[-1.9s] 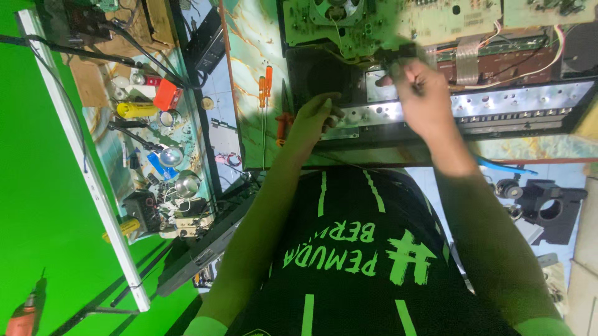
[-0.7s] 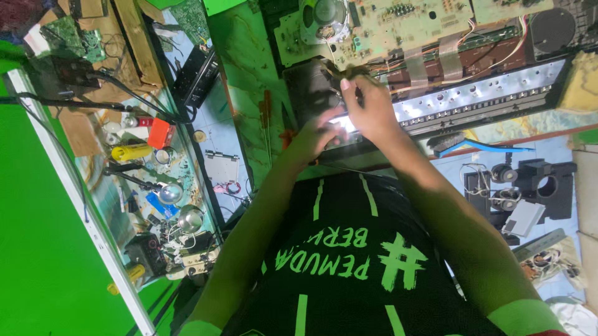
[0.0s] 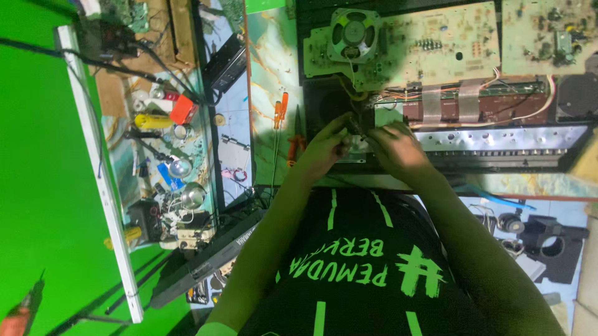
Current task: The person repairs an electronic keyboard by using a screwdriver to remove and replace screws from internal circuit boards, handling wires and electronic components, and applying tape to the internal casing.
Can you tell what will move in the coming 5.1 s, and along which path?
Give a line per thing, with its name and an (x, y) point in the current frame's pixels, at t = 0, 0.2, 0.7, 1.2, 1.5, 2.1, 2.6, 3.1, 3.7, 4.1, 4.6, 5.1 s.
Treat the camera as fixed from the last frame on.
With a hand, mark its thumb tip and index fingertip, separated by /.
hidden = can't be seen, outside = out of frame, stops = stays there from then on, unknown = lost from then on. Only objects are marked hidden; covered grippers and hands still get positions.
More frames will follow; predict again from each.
small wired circuit board: (361, 126) (361, 131) (390, 104) (374, 109) (371, 119) (373, 121) (371, 120) (338, 126) (351, 119) stops
left hand: (343, 134)/(352, 119) (343, 135)/(352, 120) (346, 138)/(356, 127) (360, 126)/(365, 113) (357, 129)/(361, 118) (364, 138)/(366, 129) (360, 125)/(361, 121) (307, 123)/(310, 141) (257, 76)/(257, 74) (263, 80)/(264, 70) (260, 70)/(261, 58) (261, 66)/(257, 55)
right hand: (372, 146)/(369, 132) (375, 147)/(372, 137) (409, 107)/(399, 122) (397, 113)/(393, 120) (395, 117)/(391, 129) (398, 119)/(396, 120) (399, 127)/(394, 114) (345, 132)/(341, 124) (284, 111)/(281, 103) (283, 74)/(282, 67) (285, 68)/(289, 62) (278, 73)/(279, 67)

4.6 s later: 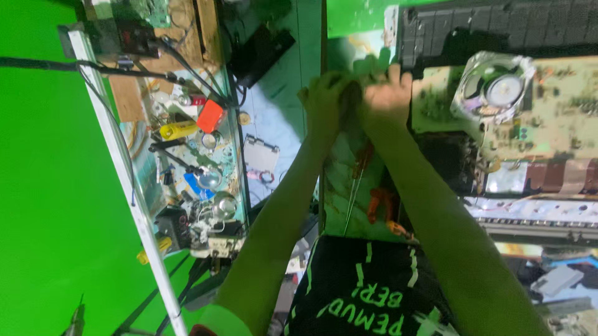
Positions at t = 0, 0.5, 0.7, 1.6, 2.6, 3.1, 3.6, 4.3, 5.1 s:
left hand: (347, 92)/(352, 78) (352, 88)/(349, 74) (352, 106)/(350, 90) (365, 137)/(370, 130) (353, 128)/(352, 122) (339, 126)/(344, 126) (418, 176)/(426, 165) outside outside
right hand: (373, 86)/(377, 78) (372, 97)/(372, 89) (385, 125)/(389, 121) (374, 141)/(374, 143) (375, 131)/(374, 134) (375, 137)/(373, 140) (471, 201)/(463, 190) outside outside

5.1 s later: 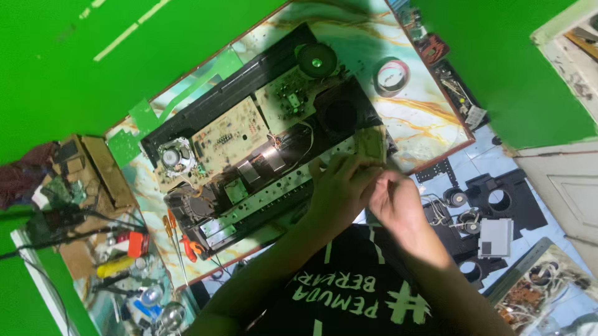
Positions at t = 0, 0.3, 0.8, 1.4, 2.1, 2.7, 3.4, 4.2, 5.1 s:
yellow cloth: (370, 145) (370, 144) (371, 142) (371, 139) (374, 131) (363, 135) (350, 140) stops
left hand: (376, 184)/(378, 172) (383, 123)/(385, 111) (379, 121)/(368, 106) (360, 145)/(352, 143) (366, 135)/(358, 131) (378, 84)/(375, 85) (366, 64)/(346, 55) (285, 295)/(278, 281) (228, 308)/(204, 301)
right hand: (382, 170)/(376, 164) (386, 122)/(375, 121) (376, 76)/(370, 81) (371, 73)/(369, 75) (371, 70)/(366, 70) (375, 64)/(376, 63) (392, 81)/(372, 87) (274, 250)/(273, 246) (250, 260)/(237, 246)

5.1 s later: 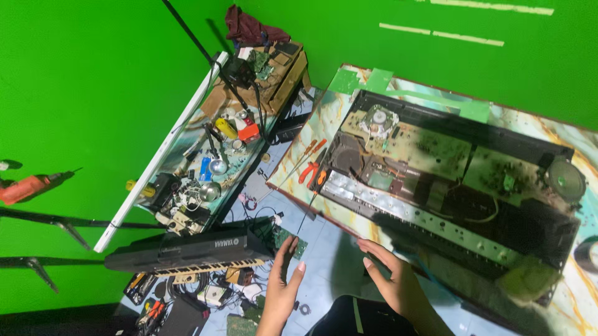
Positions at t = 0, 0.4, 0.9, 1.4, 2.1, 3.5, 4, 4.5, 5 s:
left hand: (303, 264)/(290, 237) (295, 222)/(295, 205) (285, 195)/(296, 180) (300, 190)/(313, 181) (322, 184)/(323, 185) (420, 141)/(412, 157) (426, 135)/(419, 138) (421, 153)/(414, 168) (344, 212)/(345, 206)
right hand: (364, 262)/(361, 241) (362, 228)/(358, 214) (344, 204)/(352, 187) (349, 211)/(359, 195) (361, 201)/(362, 200) (504, 186)/(502, 187) (516, 186)/(513, 170) (498, 189)/(498, 209) (428, 244)/(428, 239)

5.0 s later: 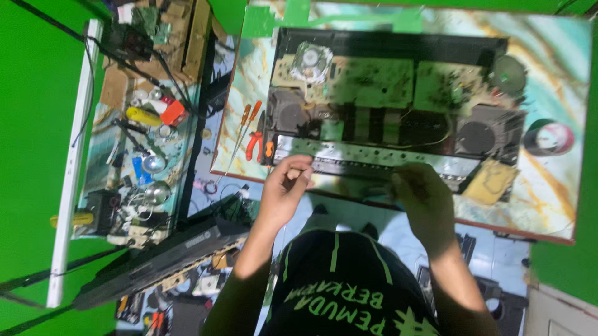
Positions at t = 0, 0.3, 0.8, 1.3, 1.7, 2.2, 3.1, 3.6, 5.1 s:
orange and black screwdriver: (269, 156) (269, 156) (269, 156) (269, 156) (269, 156) (269, 156) (243, 163) (325, 193) (322, 164)
left hand: (304, 176)/(304, 169) (279, 172)/(281, 171) (259, 166)/(262, 169) (277, 169)/(279, 166) (309, 167)/(311, 168) (317, 185)/(317, 186) (248, 161)/(242, 153) (279, 183)/(287, 157) (289, 152)/(286, 134)
right hand: (396, 182)/(395, 176) (368, 180)/(366, 178) (320, 172)/(316, 166) (342, 181)/(337, 182) (385, 182)/(382, 179) (403, 176)/(399, 179) (287, 171)/(288, 174) (295, 169)/(294, 171) (315, 161)/(309, 145)

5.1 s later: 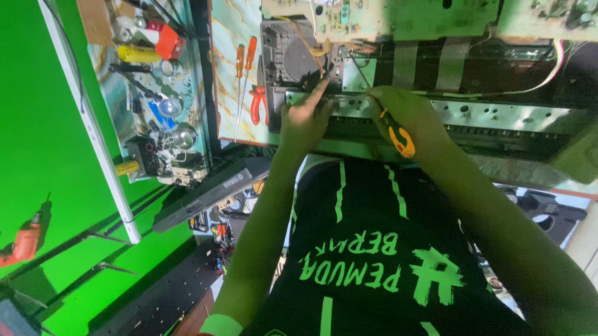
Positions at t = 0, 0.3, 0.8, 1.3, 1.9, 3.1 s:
orange and black screwdriver: (388, 121) (380, 124) (377, 124) (387, 127) (414, 132) (441, 114)
left hand: (334, 104)/(329, 77) (330, 104)/(324, 77) (331, 105)/(325, 79) (330, 104)/(325, 79) (320, 101)/(319, 89) (367, 127)/(369, 114)
right hand: (377, 118)/(366, 95) (366, 119)/(358, 98) (365, 116)/(362, 100) (380, 124)/(373, 96) (390, 120)/(388, 108) (430, 148)/(434, 148)

